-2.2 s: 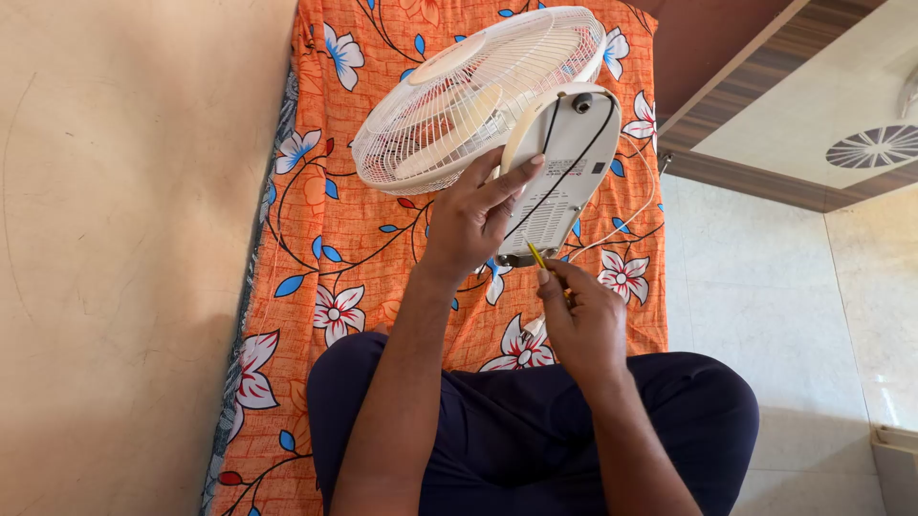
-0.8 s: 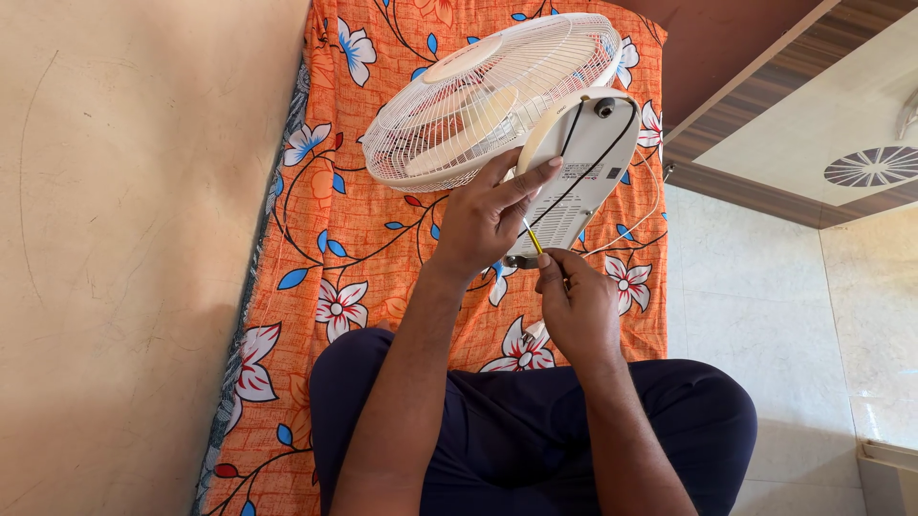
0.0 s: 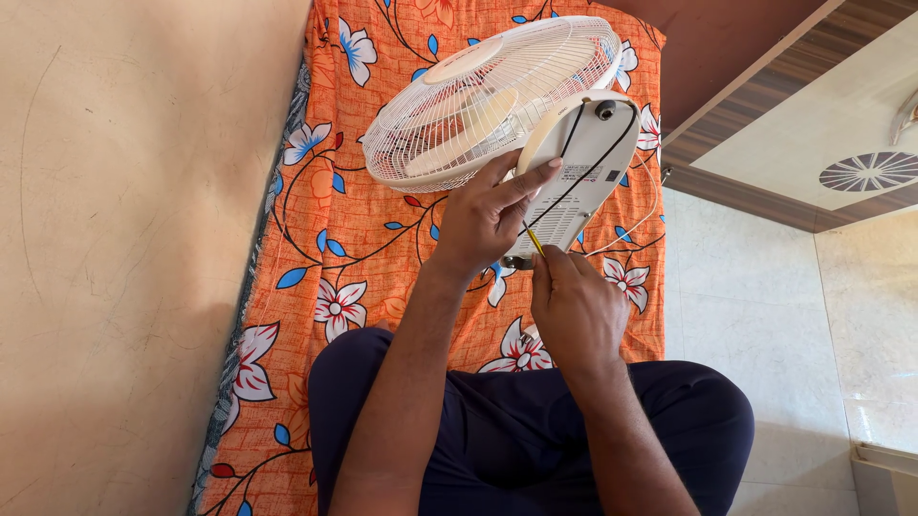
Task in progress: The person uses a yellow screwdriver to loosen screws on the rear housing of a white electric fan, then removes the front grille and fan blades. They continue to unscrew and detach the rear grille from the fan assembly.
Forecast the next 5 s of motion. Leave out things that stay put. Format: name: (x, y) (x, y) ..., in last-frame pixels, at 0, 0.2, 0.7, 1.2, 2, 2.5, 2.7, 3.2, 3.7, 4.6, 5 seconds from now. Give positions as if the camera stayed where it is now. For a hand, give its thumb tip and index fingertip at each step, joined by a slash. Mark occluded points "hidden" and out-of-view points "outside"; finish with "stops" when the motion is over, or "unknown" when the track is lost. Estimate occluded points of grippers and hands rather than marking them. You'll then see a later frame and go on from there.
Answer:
white electric fan: (509, 130) (509, 131) (512, 127) (530, 127) (515, 131) (511, 134) stops
yellow screwdriver: (542, 254) (542, 252) (605, 264) (605, 261) (601, 256) (596, 255) (603, 261) (602, 253) (611, 256) (609, 256) (601, 250)
right hand: (536, 257)/(546, 251) (537, 258)/(547, 248) (596, 276)/(617, 256) (595, 268)/(608, 257) (597, 260)/(604, 259) (607, 255)/(598, 252) (591, 267)/(606, 261) (601, 253)/(592, 262) (600, 255)/(617, 260) (599, 260)/(616, 261) (603, 252)/(599, 276)

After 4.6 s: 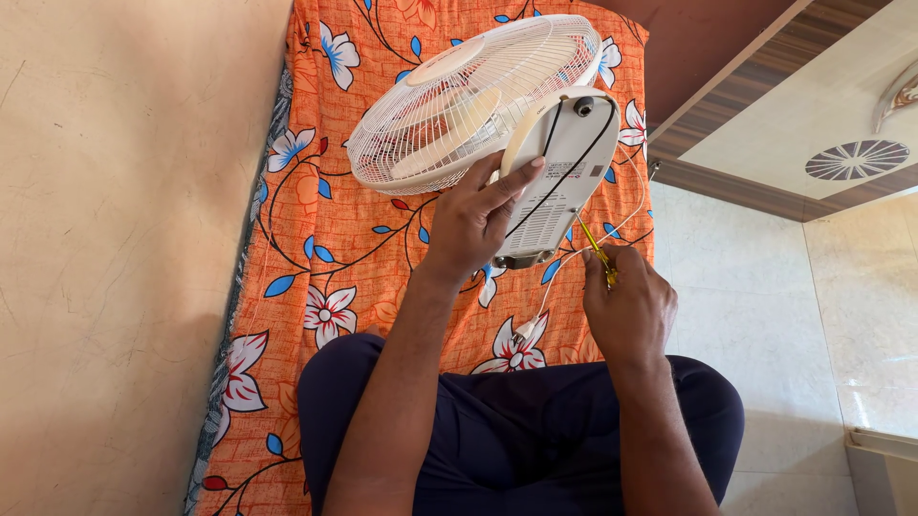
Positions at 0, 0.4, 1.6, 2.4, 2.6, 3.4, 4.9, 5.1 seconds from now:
white electric fan: (492, 130) (490, 131) (497, 129) (478, 182) (470, 193) (459, 206) (490, 193) (505, 196)
yellow screwdriver: (598, 251) (590, 245) (617, 258) (598, 275) (589, 277) (589, 255) (625, 204) (645, 195)
left hand: (520, 191)/(543, 162) (520, 191)/(541, 162) (532, 196)/(525, 145) (464, 341)/(452, 307) (445, 364)/(448, 322) (424, 269)/(384, 230) (340, 195)/(353, 205) (356, 193)/(377, 198)
right hand: (588, 256)/(605, 256) (592, 247)/(590, 272) (614, 269)/(623, 266) (599, 279)/(599, 278) (588, 282)/(592, 280) (569, 249)/(573, 267) (621, 203)/(599, 191) (647, 189)/(620, 183)

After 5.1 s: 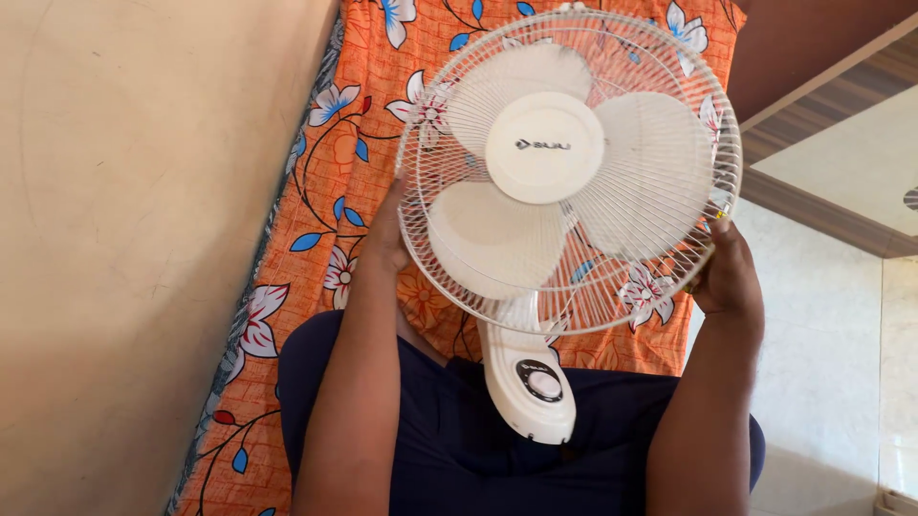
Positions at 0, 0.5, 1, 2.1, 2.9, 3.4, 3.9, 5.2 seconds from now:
white electric fan: (556, 201) (559, 190) (529, 188) (533, 196) (562, 190) (530, 259) (485, 241) (552, 257)
yellow screwdriver: (716, 226) (729, 192) hidden hidden hidden hidden (668, 253) (735, 257)
left hand: (401, 173)/(423, 179) (390, 176)/(398, 177) (400, 206)/(404, 205) (397, 219)/(410, 182) (345, 248)/(389, 185) (389, 419)/(362, 290) (377, 390)/(345, 311) (401, 381)/(379, 284)
right hand: (721, 221)/(689, 207) (745, 199)/(696, 160) (678, 145)/(642, 140) (675, 160)/(658, 177) (723, 244)/(733, 178) (706, 248)/(709, 176) (660, 258)/(666, 257) (748, 262)/(732, 260)

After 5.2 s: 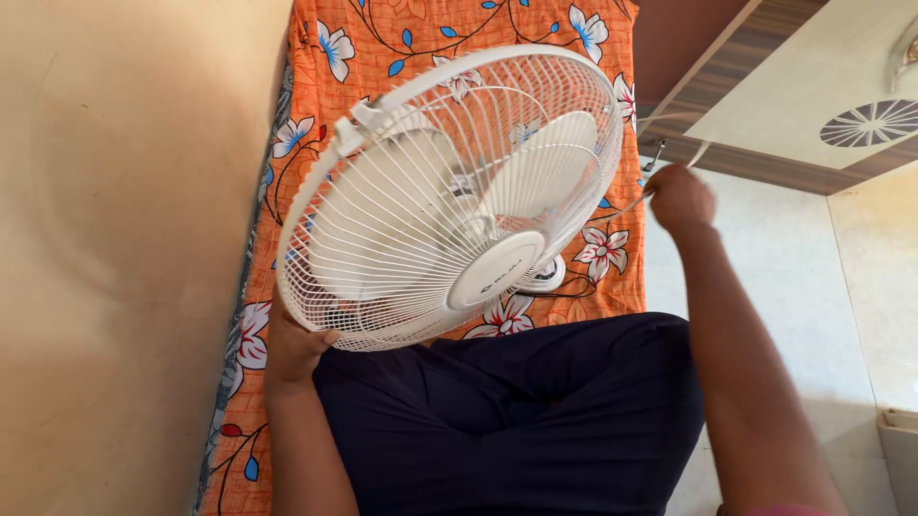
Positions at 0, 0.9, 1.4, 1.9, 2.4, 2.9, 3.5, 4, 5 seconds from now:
white electric fan: (456, 204) (447, 209) (462, 210) (469, 218) (495, 237) (498, 239) (530, 254) (459, 266) (445, 283)
yellow screwdriver: (650, 191) (663, 148) (597, 235) (578, 259) hidden hidden hidden hidden (586, 432)
left hand: (341, 329)/(316, 260) (292, 324)/(269, 218) (341, 167)/(340, 104) (337, 236)/(339, 178) (465, 407)/(420, 358) (473, 407)/(436, 361) (594, 350)/(594, 315) (492, 319)/(448, 272) (478, 362)/(469, 319)
right hand: (661, 192)/(648, 194) (633, 124)/(631, 117) (616, 185)/(579, 205) (621, 190)/(577, 189) (543, 125)/(524, 116) (546, 153)/(533, 144) (549, 191)/(535, 187) (517, 190)/(500, 191) (591, 450)/(602, 396)

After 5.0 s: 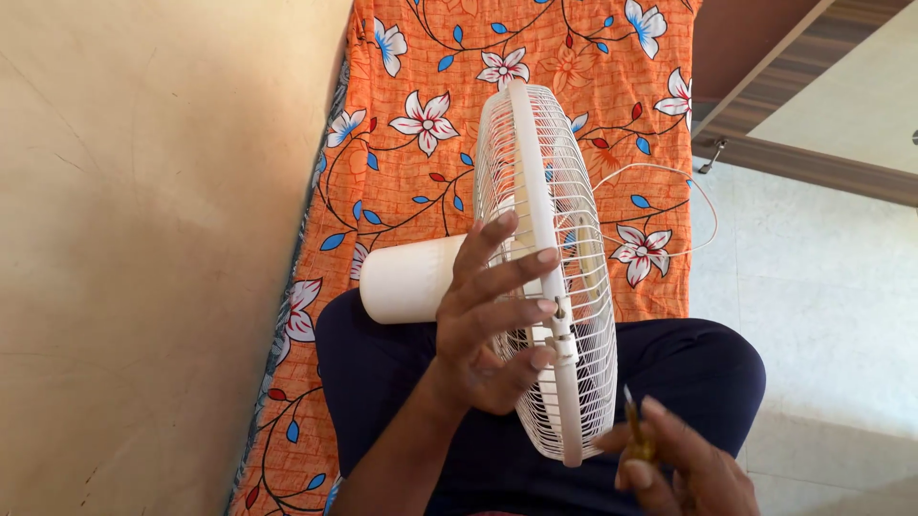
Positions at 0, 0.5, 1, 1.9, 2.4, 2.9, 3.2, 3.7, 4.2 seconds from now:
white electric fan: (524, 272) (534, 282) (528, 276) (512, 289) (504, 281) (502, 252) (502, 246) stops
yellow screwdriver: (637, 434) (616, 421) (642, 366) (591, 321) (606, 313) (573, 225) (570, 188) (579, 187) (546, 174)
left hand: (551, 351)/(545, 309) (582, 320)/(592, 283) (547, 211)/(550, 188) (514, 196)/(516, 166) (478, 149)/(484, 122) (461, 67)/(468, 27) (457, 58)/(463, 24) (465, 61)/(471, 33) (467, 60)/(473, 35)
right hand: (641, 453)/(657, 400) (619, 448)/(634, 413) (650, 387)/(663, 354) (599, 334)/(616, 322) (608, 317)/(634, 326) (573, 232)/(584, 217) (574, 203)/(585, 182) (575, 196)/(589, 178) (550, 200)/(563, 186)

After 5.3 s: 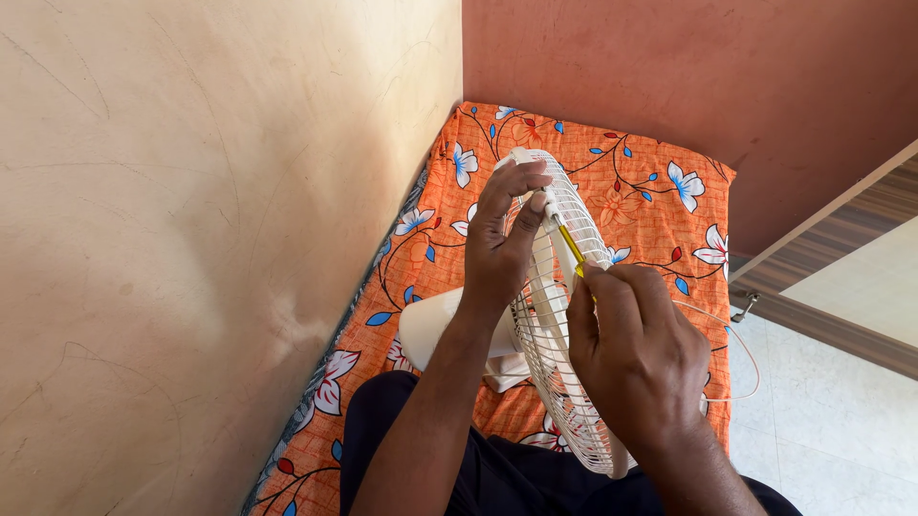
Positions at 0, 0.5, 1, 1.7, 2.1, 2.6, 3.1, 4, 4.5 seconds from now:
white electric fan: (542, 318) (554, 325) (577, 330) (587, 334) stops
yellow screwdriver: (579, 262) (610, 302) (684, 407) (706, 425) (705, 426) (710, 431) (712, 421) (706, 405) (702, 414)
left hand: (542, 203)/(547, 187) (570, 233)/(573, 215) (632, 302)/(643, 287) (652, 320)/(669, 305) (652, 322)/(673, 304) (651, 323)/(673, 309) (654, 323)/(673, 309) (681, 342)/(672, 299) (677, 340)/(662, 297)
right hand: (579, 281)/(591, 281) (604, 318)/(624, 326) (674, 406)/(701, 425) (696, 426)/(715, 436) (695, 428)/(717, 437) (688, 426)/(731, 415) (733, 418)/(729, 433) (695, 415)/(721, 420) (698, 420)/(718, 404)

